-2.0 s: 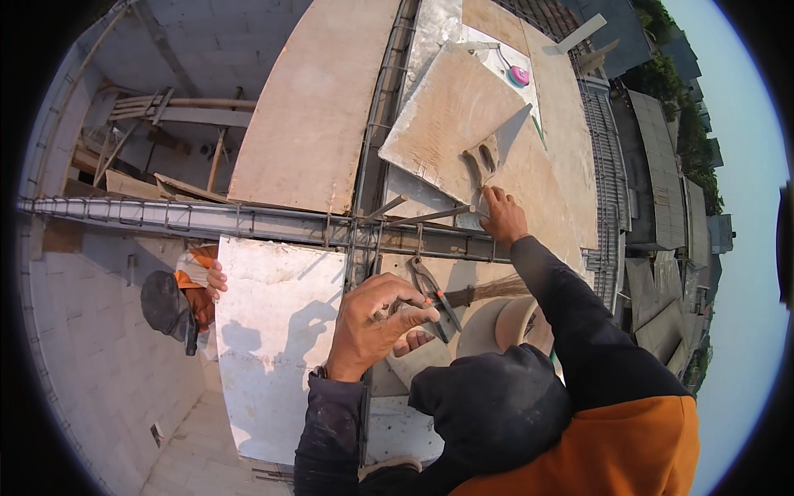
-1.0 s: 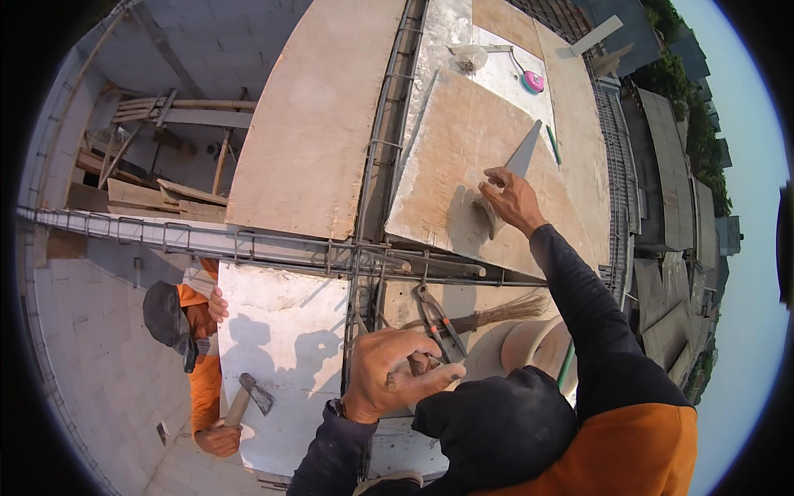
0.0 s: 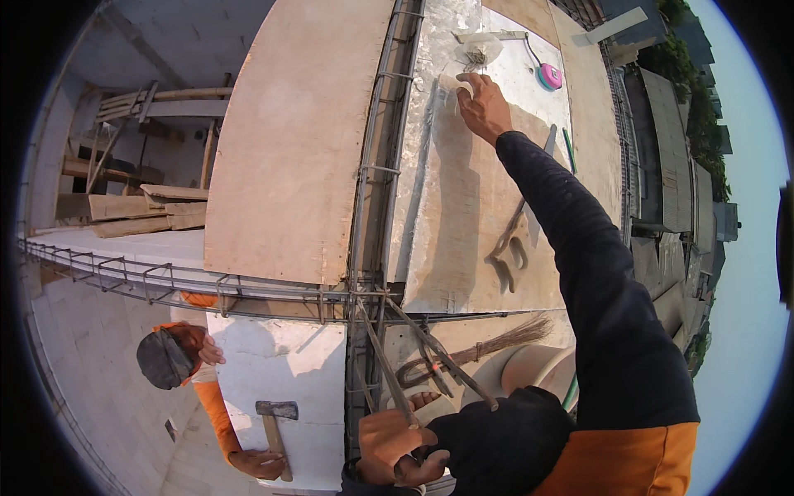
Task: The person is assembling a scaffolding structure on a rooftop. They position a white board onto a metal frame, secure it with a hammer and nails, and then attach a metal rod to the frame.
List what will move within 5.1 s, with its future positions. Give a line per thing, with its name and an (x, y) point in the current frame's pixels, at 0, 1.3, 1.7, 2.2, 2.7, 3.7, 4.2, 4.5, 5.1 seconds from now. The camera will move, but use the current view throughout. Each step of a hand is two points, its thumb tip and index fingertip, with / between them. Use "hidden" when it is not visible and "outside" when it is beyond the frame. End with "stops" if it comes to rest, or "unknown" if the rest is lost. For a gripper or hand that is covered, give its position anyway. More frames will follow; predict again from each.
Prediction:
clear plastic cup: (480, 51) (498, 87) (504, 151) stops
small metal nails: hidden hidden hidden (478, 72) (478, 72) (514, 105) (529, 122) (523, 135) hidden
left hand: (447, 450)/(430, 440) (448, 450)/(437, 446) (446, 449)/(436, 446) (441, 449)/(434, 445) (442, 448)/(434, 444) (455, 439)/(443, 441) (438, 437)/(430, 435) (429, 436)/(424, 432) (437, 442)/(433, 437)
right hand: (458, 96)/(459, 81) (523, 85)/(523, 89) (525, 125)/(523, 132) (490, 87)/(496, 86) (484, 71)/(487, 62) (509, 71)/(511, 69) (529, 123)/(527, 130) (518, 140)/(522, 141) (485, 80)/(490, 71)

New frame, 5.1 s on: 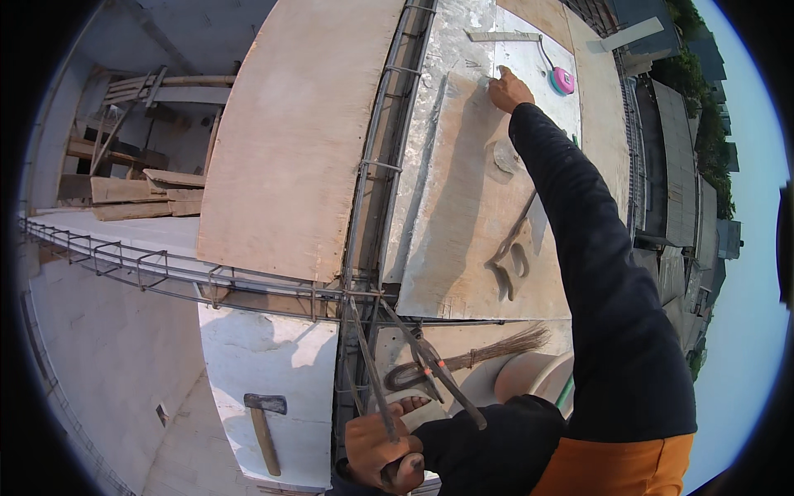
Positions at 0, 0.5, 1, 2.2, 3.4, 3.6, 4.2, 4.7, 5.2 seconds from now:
small metal nails: hidden hidden (475, 68) (524, 114) hidden hidden hidden hidden hidden
right hand: (495, 79)/(501, 71) (495, 77)/(500, 74) (474, 69)/(475, 64) (515, 116)/(517, 118) (441, 50)/(446, 50) (441, 50)/(447, 46) (444, 50)/(449, 51) (464, 57)/(472, 57) (534, 146)/(536, 144)

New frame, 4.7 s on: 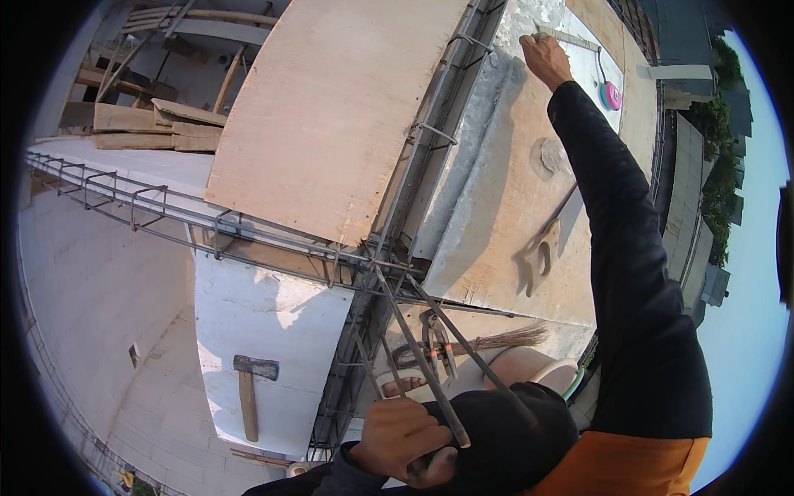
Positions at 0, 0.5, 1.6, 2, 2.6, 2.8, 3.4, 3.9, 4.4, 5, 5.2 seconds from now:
hatchet with wooden handle: (249, 392) (249, 392) (249, 392) (249, 392) (249, 392) (249, 392) (249, 392) (249, 392) (249, 392) (253, 404) (283, 429)
left hand: (451, 448)/(445, 440) (451, 442)/(444, 438) (480, 428)/(453, 415) (425, 468)/(401, 414) (232, 455)/(222, 444) (240, 438)/(222, 429) (258, 438)/(228, 438) (257, 439)/(230, 435) (290, 438)/(243, 443) (286, 439)/(241, 444) (286, 441)/(246, 451)
right hand: (526, 45)/(531, 47) (575, 150)/(576, 148) (551, 371)/(508, 319) (543, 299)/(515, 266) (567, 226)/(533, 196) (559, 193)/(528, 186) (579, 188)/(549, 179) (578, 153)/(549, 150) (217, 425)/(198, 386) (241, 435)/(247, 396) (278, 453)/(275, 414)

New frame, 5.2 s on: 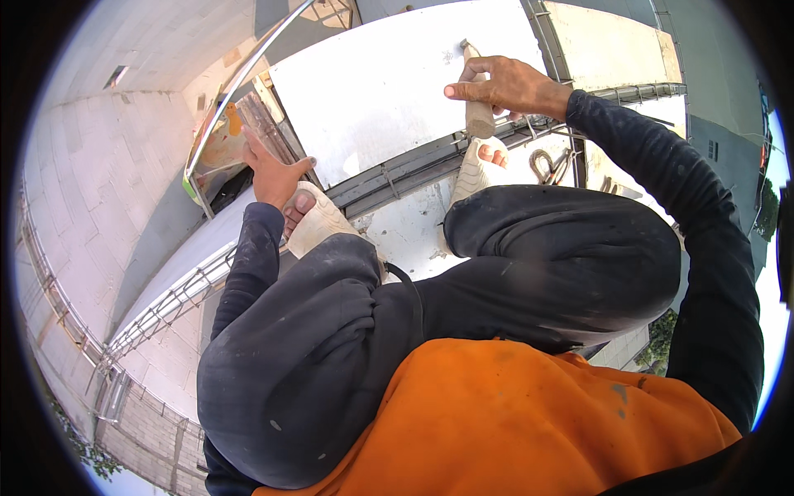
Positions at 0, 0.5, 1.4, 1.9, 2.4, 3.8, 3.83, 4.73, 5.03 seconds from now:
hatchet with wooden handle: (476, 89) (447, 119) (403, 145) (401, 105) (414, 108) stops
left hand: (308, 162)/(241, 133) (310, 161)/(242, 146) (314, 165)/(249, 150) (306, 164)/(244, 146) (284, 164)/(232, 150) (282, 181)/(257, 183) (286, 179)/(261, 181) stops
right hand: (450, 93)/(463, 83) (508, 159)/(503, 137) (447, 145)/(467, 130) (457, 107)/(467, 100) (620, 200)/(602, 198) (626, 179)/(626, 180) (629, 181)/(629, 182) (608, 181)/(608, 184) (611, 185)/(610, 189)

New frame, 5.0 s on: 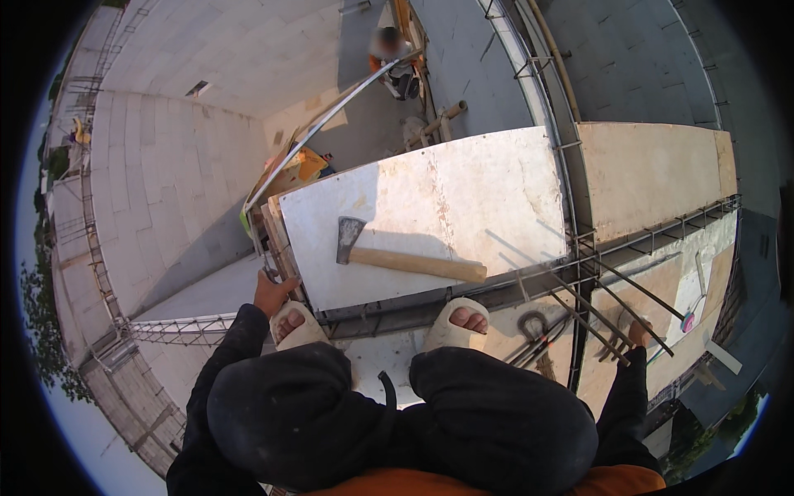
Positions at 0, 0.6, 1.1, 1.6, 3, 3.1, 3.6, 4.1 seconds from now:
hatchet with wooden handle: (402, 260) (402, 260) (402, 260) (402, 260) (402, 260) (402, 260) (402, 260) (377, 240)
small metal nails: hidden hidden hidden hidden (331, 242) (331, 255) (307, 287) (323, 298)
left hand: (296, 281)/(275, 275) (295, 282)/(274, 275) (305, 278)/(269, 269) (291, 277)/(272, 267) (311, 276)/(277, 259) (309, 273)/(273, 254) (293, 295)/(282, 280) (320, 300)/(323, 298)
right hand: (633, 322)/(631, 326) (631, 323)/(631, 324) (644, 317)/(639, 320) (643, 317)/(639, 324) (323, 238)/(347, 250) (323, 247)/(342, 261) (305, 281)/(314, 294) (357, 251)/(377, 237)

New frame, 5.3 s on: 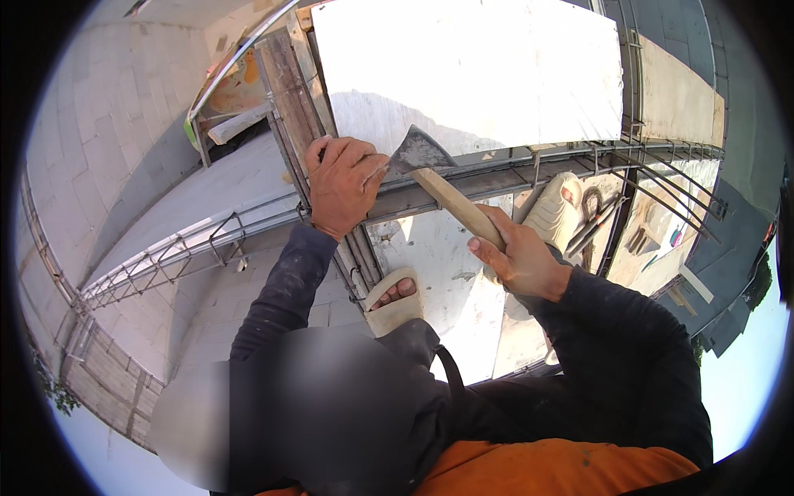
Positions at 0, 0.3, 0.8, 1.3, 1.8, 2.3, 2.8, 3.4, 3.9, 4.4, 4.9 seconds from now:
hatchet with wooden handle: (449, 196) (446, 195) (461, 170) (461, 123) (457, 107) (447, 110) (440, 110) (448, 135) (470, 170) (480, 143) (451, 199)
long white wood strip: (238, 125) (238, 125) (238, 125) (238, 125) (248, 112) (142, 116) outside (570, 50) (546, 59) stops
left hand: (380, 169)/(382, 163) (381, 170)/(381, 163) (383, 169)/(384, 163) (326, 166)/(311, 148) (237, 116)/(231, 118) (152, 172)/(139, 153) outside outside/(474, 14) (429, 60)/(388, 23) (335, 81)/(250, 50) (354, 143)/(269, 114)
right hand: (473, 242)/(475, 208) (469, 236)/(475, 207) (477, 220)/(484, 189) (473, 169)/(488, 149) (468, 150)/(486, 137) (459, 156)/(475, 139) (456, 156)/(472, 144) (464, 177)/(478, 157) (485, 219)/(495, 195) (465, 210)/(467, 204) (448, 238)/(454, 251)

